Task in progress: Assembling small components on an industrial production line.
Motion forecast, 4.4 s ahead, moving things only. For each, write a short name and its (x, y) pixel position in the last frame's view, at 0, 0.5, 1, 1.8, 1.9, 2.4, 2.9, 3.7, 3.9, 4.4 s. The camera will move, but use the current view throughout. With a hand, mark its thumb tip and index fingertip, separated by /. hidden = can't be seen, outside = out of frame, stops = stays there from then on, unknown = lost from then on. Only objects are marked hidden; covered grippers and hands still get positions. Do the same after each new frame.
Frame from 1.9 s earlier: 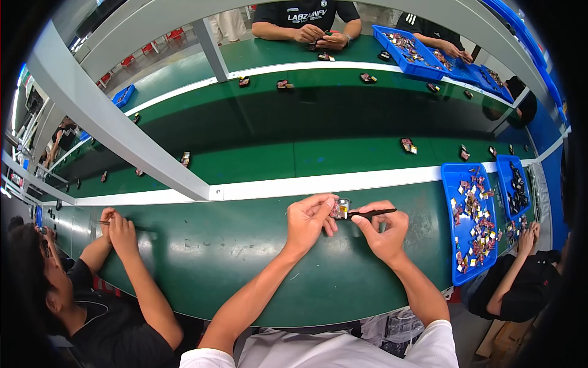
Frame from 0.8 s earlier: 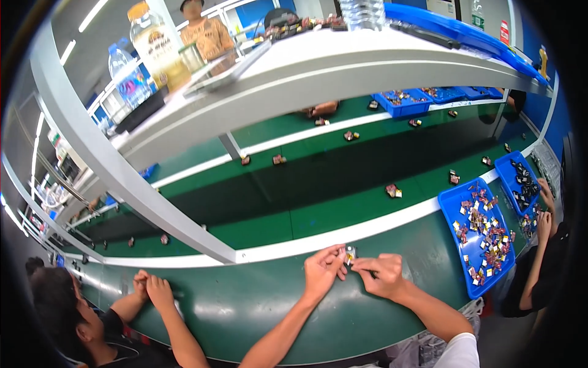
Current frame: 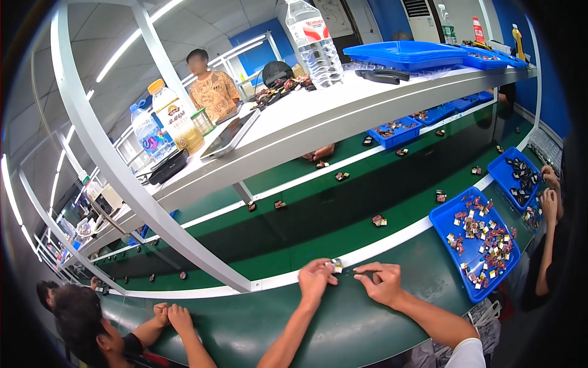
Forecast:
small black module with circuit board: (335, 266) (252, 254) stops
left hand: (328, 264)/(329, 261) (288, 253)/(282, 245) (355, 281)/(355, 276) (355, 283)/(354, 277) stops
right hand: (357, 277)/(359, 274) (359, 273)/(362, 270) (360, 278)/(366, 274) (363, 279)/(368, 274) (361, 277)/(365, 272) (360, 278)/(367, 279) (360, 279)/(370, 283) stops

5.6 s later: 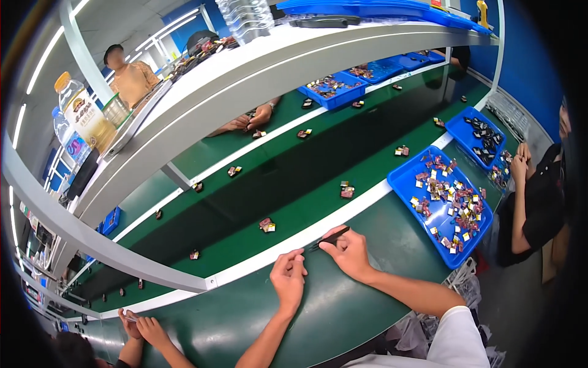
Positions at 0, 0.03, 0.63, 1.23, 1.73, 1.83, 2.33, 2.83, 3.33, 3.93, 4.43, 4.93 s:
black tweezers: (329, 238) (330, 238) (367, 197) (359, 201) (331, 238) (329, 243) (326, 251) (329, 246) (330, 246) (331, 248) stops
small black module with circuit board: (346, 190) (346, 190) (346, 190) (319, 216) (282, 265) (283, 267) (286, 266) (292, 263) (295, 264) (298, 264) stops
left hand: (299, 256)/(299, 249) (298, 253)/(299, 247) (328, 195)/(327, 204) (314, 207)/(310, 214) (295, 253)/(295, 249) (296, 254)/(296, 251) (299, 255)/(300, 249) (302, 256)/(302, 250) (303, 257)/(303, 249) stops
right hand: (323, 244)/(328, 238) (323, 243)/(327, 238) (355, 198)/(362, 195) (350, 203)/(356, 198) (324, 245)/(326, 237) (322, 251)/(324, 244) (319, 257)/(321, 250) (322, 253)/(324, 246) (323, 253)/(324, 246) (321, 256)/(323, 249) stops

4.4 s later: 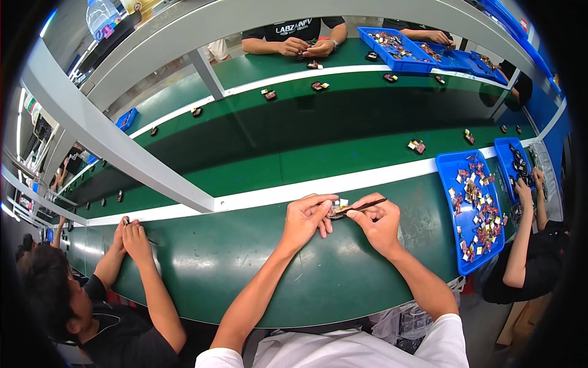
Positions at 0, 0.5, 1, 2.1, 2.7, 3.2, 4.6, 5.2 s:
small black module with circuit board: (337, 210) (338, 210) (338, 209) (346, 210) (349, 198) (195, 160) stops
left hand: (329, 202)/(337, 199) (330, 204)/(337, 199) (329, 202)/(334, 197) (333, 205)/(334, 200) (319, 188)/(320, 185) (278, 150)/(275, 145) (343, 207)/(344, 199) (342, 208)/(343, 199)
right hand: (350, 211)/(355, 206) (350, 212)/(354, 206) (350, 212)/(356, 206) (348, 217)/(350, 218) (350, 207)/(353, 203) (358, 196)/(363, 192) (354, 209)/(364, 217) (353, 208)/(359, 204)

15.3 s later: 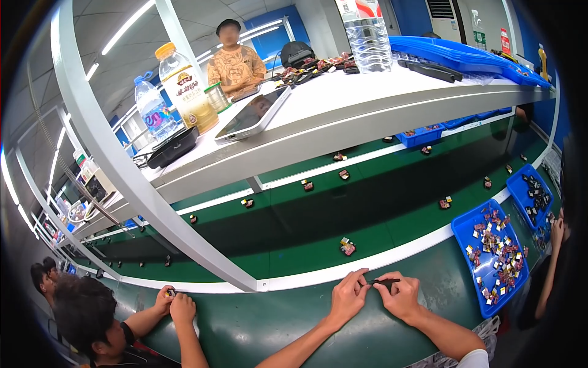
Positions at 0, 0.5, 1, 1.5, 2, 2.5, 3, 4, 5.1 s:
left hand: (367, 286)/(367, 269) (369, 285)/(368, 269) (369, 285)/(368, 269) (368, 284)/(367, 269) (369, 283)/(368, 269) (369, 282)/(369, 268) (369, 284)/(370, 270) (367, 285)/(369, 271) (352, 272)/(353, 274)

